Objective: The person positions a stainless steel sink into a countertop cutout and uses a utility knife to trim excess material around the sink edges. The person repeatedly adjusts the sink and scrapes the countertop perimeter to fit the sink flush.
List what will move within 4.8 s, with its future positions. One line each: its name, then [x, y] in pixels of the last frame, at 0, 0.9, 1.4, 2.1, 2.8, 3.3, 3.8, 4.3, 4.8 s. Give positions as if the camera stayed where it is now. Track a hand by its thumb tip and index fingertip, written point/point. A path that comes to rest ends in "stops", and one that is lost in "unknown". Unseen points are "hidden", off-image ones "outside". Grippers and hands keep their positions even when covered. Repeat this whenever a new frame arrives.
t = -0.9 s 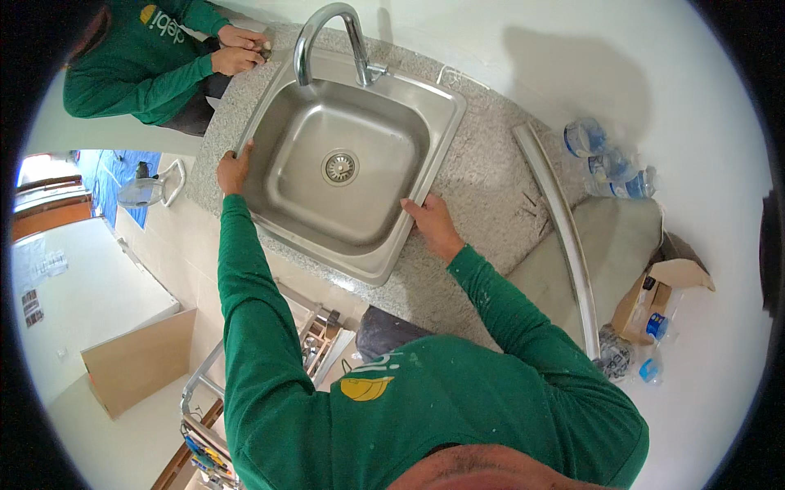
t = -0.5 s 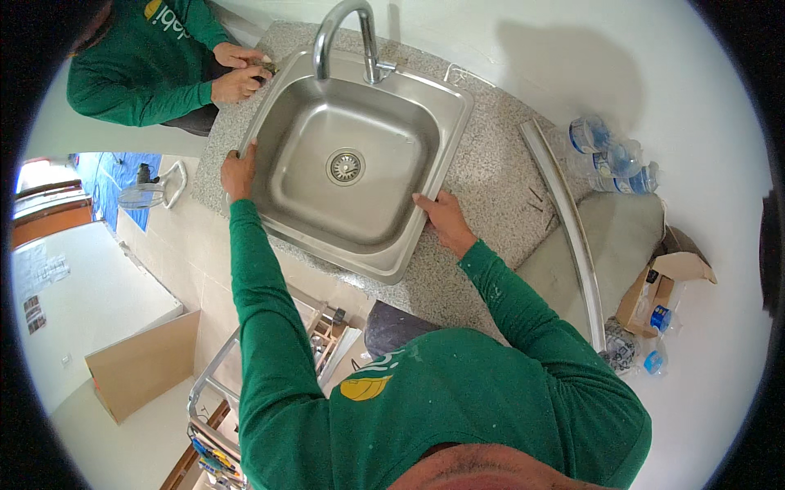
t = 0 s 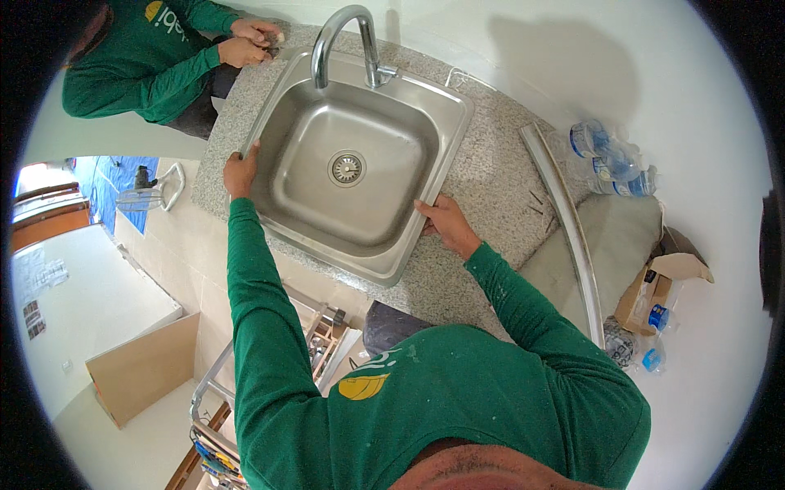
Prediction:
left hand: [257, 142]/[238, 154] [253, 144]/[234, 157] [257, 146]/[239, 160] [254, 145]/[234, 159] [249, 145]/[228, 158] [249, 146]/[228, 159] [252, 152]/[233, 166] [252, 150]/[234, 165] [244, 138]/[222, 150]
right hand: [416, 201]/[412, 200] [405, 212]/[405, 207] [413, 208]/[413, 206] [414, 203]/[411, 199] [410, 203]/[410, 204] [410, 201]/[410, 202] [411, 207]/[413, 206] [411, 208]/[413, 206] [400, 213]/[398, 210]

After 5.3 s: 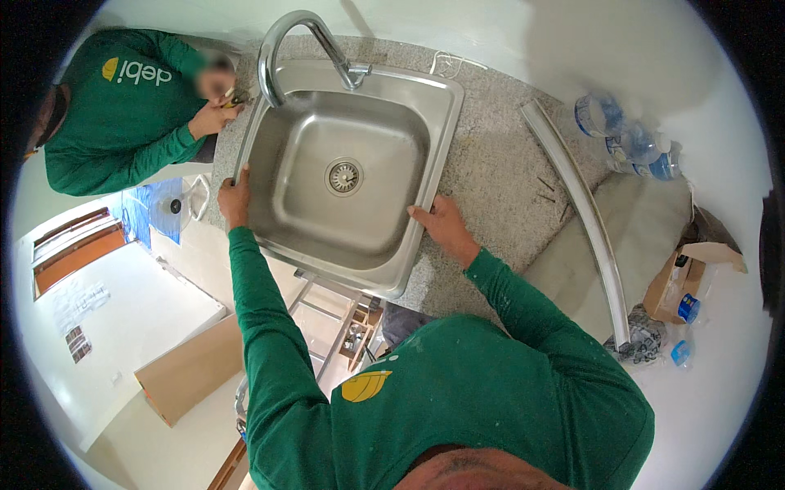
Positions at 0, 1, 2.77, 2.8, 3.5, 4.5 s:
stainless steel sink with faucet: [346, 175] [351, 168] [341, 179] [340, 182] [339, 175] [326, 170]
left hand: [247, 165]/[232, 178] [262, 146]/[251, 162] [246, 152]/[232, 171] [244, 153]/[229, 172] [249, 146]/[236, 165] [237, 125]/[217, 137]
right hand: [409, 207]/[410, 203] [427, 171]/[434, 168] [418, 183]/[427, 178] [418, 184]/[428, 179] [425, 164]/[426, 161] [416, 159]/[422, 153]

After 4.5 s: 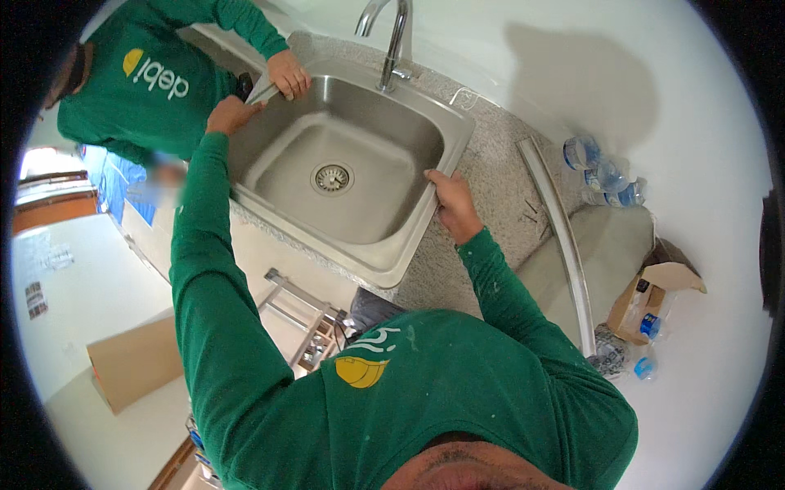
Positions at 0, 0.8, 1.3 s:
stainless steel sink with faucet: [341, 168] [356, 170] [347, 121]
left hand: [264, 107]/[239, 115] [410, 235]/[345, 225] [423, 250]/[373, 234]
right hand: [427, 171]/[429, 168] [453, 150]/[448, 139] [493, 140]/[490, 129]

